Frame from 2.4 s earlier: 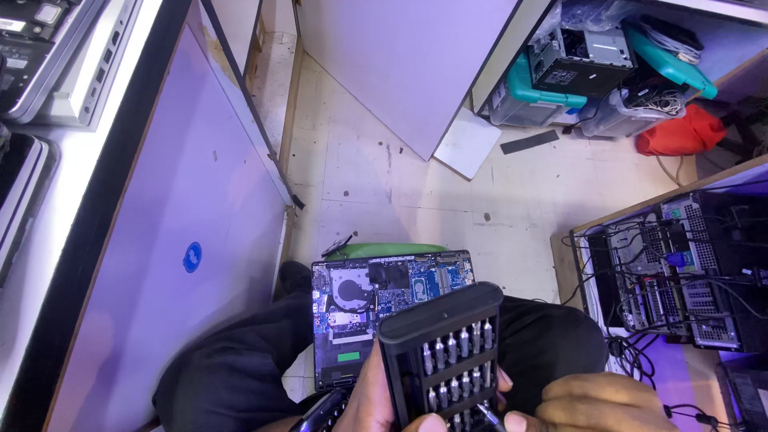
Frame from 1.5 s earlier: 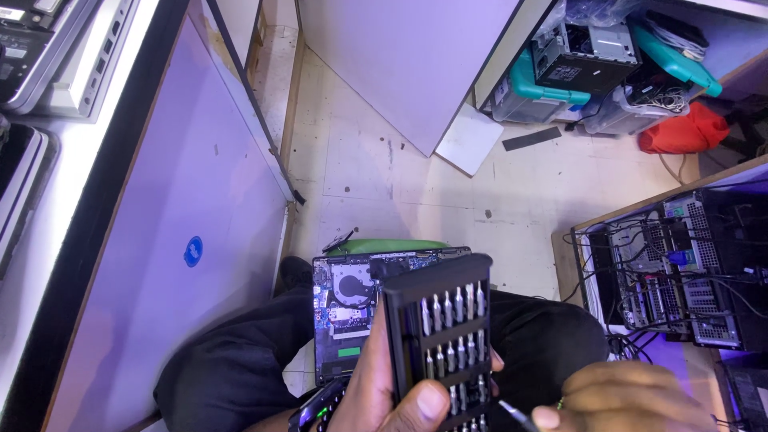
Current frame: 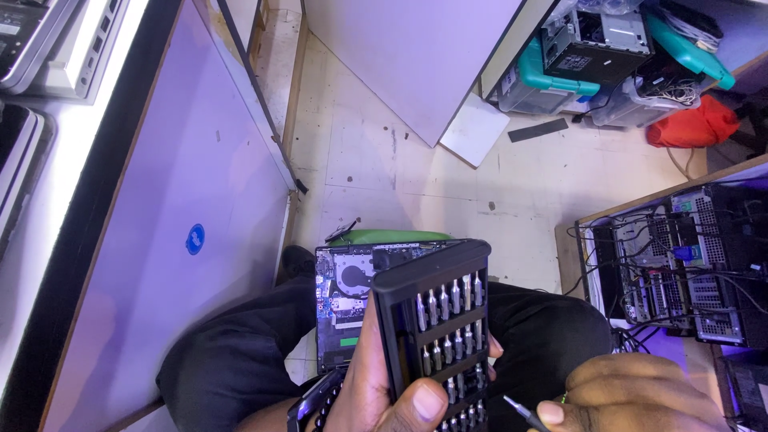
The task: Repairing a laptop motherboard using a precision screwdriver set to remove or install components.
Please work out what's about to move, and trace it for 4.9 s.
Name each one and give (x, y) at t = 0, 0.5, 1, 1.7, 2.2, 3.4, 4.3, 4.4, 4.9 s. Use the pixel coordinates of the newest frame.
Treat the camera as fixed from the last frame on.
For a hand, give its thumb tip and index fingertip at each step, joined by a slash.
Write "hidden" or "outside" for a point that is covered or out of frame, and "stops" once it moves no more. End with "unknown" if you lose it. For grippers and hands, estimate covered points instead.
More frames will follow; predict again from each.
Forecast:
black screwdriver bit case: (439, 342) (444, 359) (442, 359) (441, 378) (457, 376) (457, 296) (408, 248) (390, 245) (358, 232)
dark precision screwdriver handle: (532, 419) (532, 415) (539, 407) (530, 395) (516, 395) hidden (459, 316) (445, 334) (411, 287)
left hand: (431, 389)/(444, 273) outside/(449, 279) outside/(454, 285) (444, 358)/(415, 303) (430, 335)/(440, 288) (461, 364)/(428, 246) (420, 350)/(409, 214) (383, 333)/(408, 223) (308, 208)/(376, 213)
right hand: (598, 365)/(678, 382) (637, 361)/(695, 393) (614, 405)/(556, 397) (464, 341)/(465, 316) (461, 341)/(462, 315) (452, 267)/(445, 248) (424, 255)/(424, 248) (421, 258)/(413, 241) (400, 243)/(389, 232)

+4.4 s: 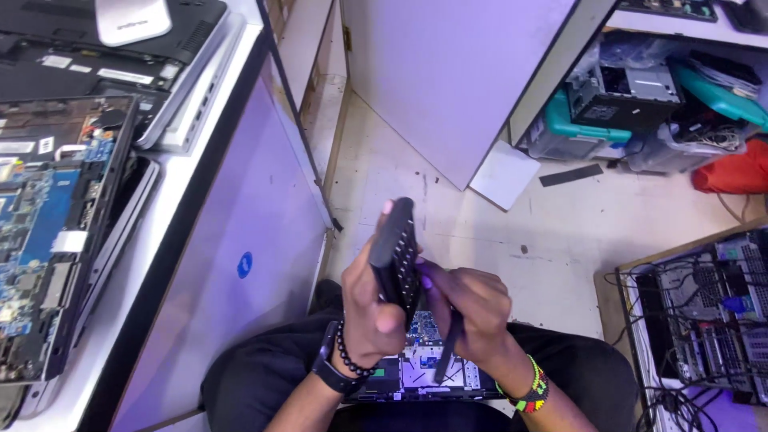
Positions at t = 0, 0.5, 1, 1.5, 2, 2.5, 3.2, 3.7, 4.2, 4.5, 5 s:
black screwdriver bit case: (397, 262) (381, 259) (387, 263) (387, 269) (390, 282) (390, 293) (389, 284) (422, 346) (449, 355) (433, 344) (433, 344)
dark precision screwdriver handle: (448, 348) (423, 308) (415, 312) (410, 310) (416, 319) (421, 328) (415, 327) (510, 294) (485, 288) (487, 286) (482, 289)
silver screwdriver bit: hidden hidden hidden hidden hidden hidden hidden (472, 267) (444, 282) (443, 292) (442, 290)
left hand: (384, 326)/(418, 248) (338, 236)/(397, 244) (363, 241)/(400, 257) (372, 242)/(395, 265) (393, 253)/(404, 263) (404, 263)/(405, 266) (393, 246)/(405, 257) (443, 323)/(431, 335) (438, 341)/(441, 327) (432, 286)/(431, 273) (429, 287)/(434, 285)
right hand: (429, 279)/(422, 264) (414, 268)/(405, 258) (412, 285)/(406, 272) (418, 283)/(408, 275) (419, 290)/(412, 287) (422, 297)/(413, 293) (416, 294)/(410, 284) (477, 265)/(472, 267) (446, 283)/(443, 271) (450, 291)/(446, 284) (452, 292)/(448, 289)

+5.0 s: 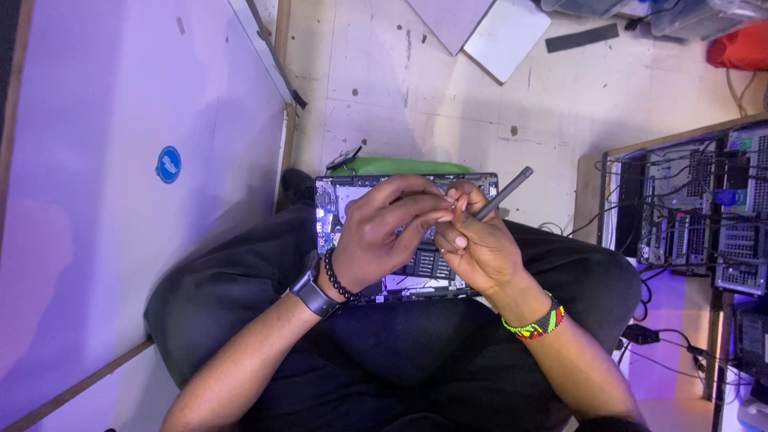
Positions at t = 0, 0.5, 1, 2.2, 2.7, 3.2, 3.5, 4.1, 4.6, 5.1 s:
dark precision screwdriver handle: (498, 198) (502, 210) (501, 173) (539, 162) (512, 176) (475, 188) (475, 173) (530, 168) (511, 179) (509, 186)
silver screwdriver bit: hidden hidden (472, 223) hidden hidden hidden hidden (506, 188) (486, 199) (477, 205)
left hand: (441, 206)/(448, 203) (445, 210)/(450, 205) (452, 217)/(459, 207) (453, 220)/(457, 201) (451, 217)/(456, 200) (440, 209)/(437, 200) (436, 198)/(427, 191) (439, 203)/(435, 196) (443, 212)/(444, 206) (440, 217)/(439, 212)
right hand: (459, 201)/(452, 196) (440, 213)/(438, 215) (509, 167)/(488, 174) (527, 174)/(505, 174) (491, 192)/(478, 187) (448, 201)/(447, 202) (462, 192)/(451, 195) (521, 181)/(511, 183) (501, 196)/(489, 196) (494, 200)/(482, 199)

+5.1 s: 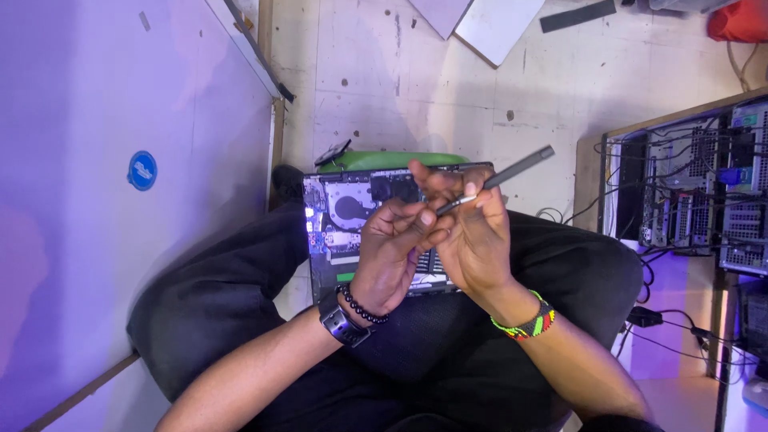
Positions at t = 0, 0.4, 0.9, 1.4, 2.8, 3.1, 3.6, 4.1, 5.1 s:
dark precision screwdriver handle: (497, 179) (479, 172) (481, 195) (438, 131) (447, 152) (461, 165) (552, 227) (522, 193) (513, 182)
silver screwdriver bit: (464, 200) (445, 195) hidden hidden hidden hidden hidden hidden hidden
silver screwdriver bit: hidden hidden hidden hidden hidden hidden (497, 231) (491, 193) (485, 182)
left hand: (428, 214)/(426, 208) (427, 210)/(426, 202) (435, 208)/(441, 196) (399, 169)/(405, 154) (414, 180)/(419, 166) (423, 192)/(429, 177) (450, 251)/(456, 230) (437, 258)/(450, 247) (441, 257)/(450, 246)
right hand: (482, 195)/(469, 193) (462, 189)/(448, 188) (591, 145)/(609, 136) (403, 271)/(397, 268) (403, 267)/(402, 262) (420, 259)/(418, 247) (535, 224)/(560, 216) (511, 190)/(522, 188) (502, 178)/(510, 178)

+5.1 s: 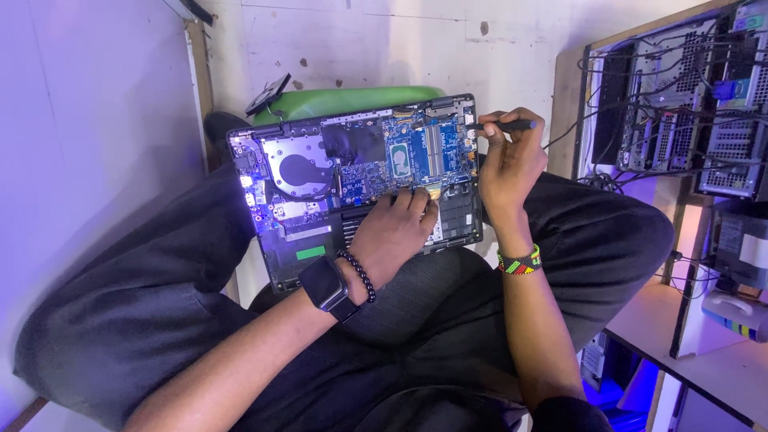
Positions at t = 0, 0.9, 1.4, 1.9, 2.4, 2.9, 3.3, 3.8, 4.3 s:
black screwdriver bit case: (353, 226) (353, 226) (353, 226) (353, 226) (353, 226) (353, 226) (353, 226) (376, 235) (392, 242)
dark precision screwdriver handle: (506, 126) (503, 125) (503, 125) (496, 116) (499, 118) (497, 120) (530, 115) (484, 180) (403, 94)
left hand: (420, 219)/(430, 205) (425, 221)/(430, 205) (422, 220)/(430, 205) (425, 220)/(430, 204) (424, 217)/(431, 203) (423, 217)/(430, 204) (422, 217)/(432, 201) (422, 206)/(429, 202) (396, 160)/(405, 119)
right hand: (492, 121)/(502, 121) (483, 123)/(492, 124) (484, 120)/(490, 123) (476, 113)/(484, 116) (473, 116)/(486, 120) (466, 118)/(488, 119) (497, 108)/(511, 112) (440, 185)/(460, 179) (409, 261)/(400, 218)

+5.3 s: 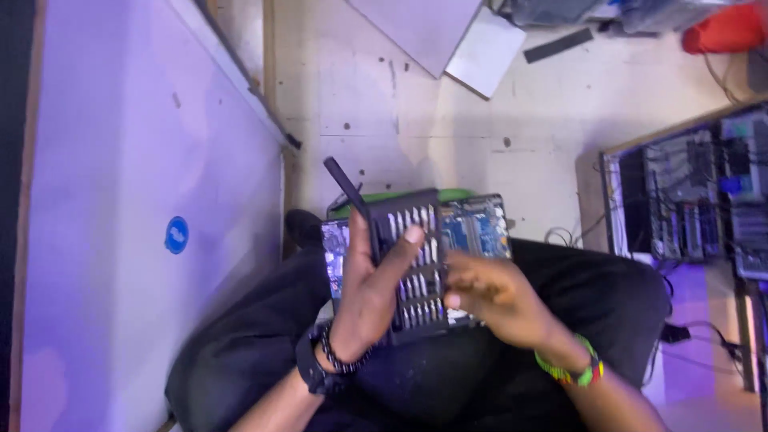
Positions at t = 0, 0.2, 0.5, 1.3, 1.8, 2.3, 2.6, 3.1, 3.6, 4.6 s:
black screwdriver bit case: (410, 264) (418, 275) (425, 277) (422, 246) (436, 257) (435, 260) (440, 258) (429, 257) (428, 256) (426, 262)
dark precision screwdriver handle: (348, 188) (350, 189) (369, 190) (376, 206) (387, 196) (385, 193) (392, 196) (378, 186) (373, 185) (366, 182)
left hand: (415, 235)/(397, 197) (401, 234)/(407, 200) (383, 231)/(433, 211) (400, 244)/(425, 213) (408, 233)/(430, 201) (404, 232)/(432, 202) (409, 234)/(437, 207) (392, 224)/(432, 210) (387, 221)/(446, 228) (378, 226)/(431, 212)
right hand: (447, 307)/(434, 255) (448, 316)/(439, 279) (453, 318)/(443, 289) (439, 307)/(440, 267) (426, 292)/(430, 252) (434, 291)/(433, 264) (427, 292)/(434, 253) (430, 312)/(429, 255) (422, 323)/(433, 255) (448, 321)/(434, 256)

